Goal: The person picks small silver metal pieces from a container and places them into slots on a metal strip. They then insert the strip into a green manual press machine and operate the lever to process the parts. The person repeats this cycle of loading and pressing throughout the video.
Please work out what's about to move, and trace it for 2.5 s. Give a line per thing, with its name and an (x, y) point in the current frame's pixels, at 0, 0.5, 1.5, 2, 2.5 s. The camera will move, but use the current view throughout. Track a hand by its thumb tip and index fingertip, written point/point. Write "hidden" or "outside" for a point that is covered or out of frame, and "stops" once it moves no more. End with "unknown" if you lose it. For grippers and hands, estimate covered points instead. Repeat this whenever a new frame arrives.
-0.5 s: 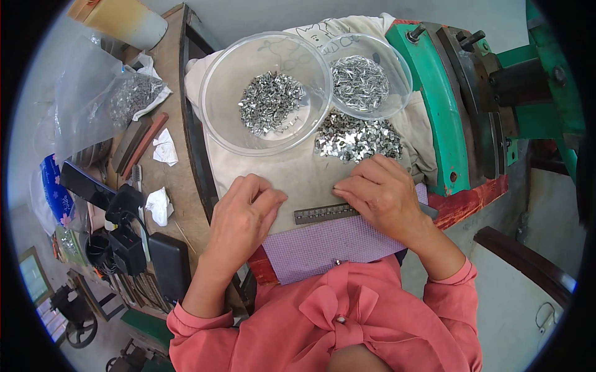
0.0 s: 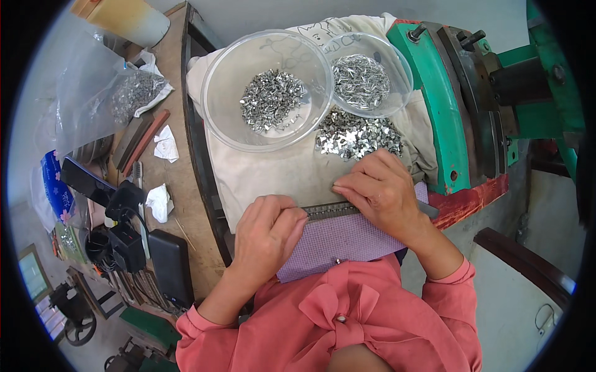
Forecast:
dark slotted metal strip: (354, 207) (353, 207) (345, 205) (342, 205) (347, 201)
right hand: (342, 191)/(345, 187) (334, 193)/(338, 188) (309, 210)/(311, 201) (309, 213)/(311, 202) (315, 212)/(314, 202)

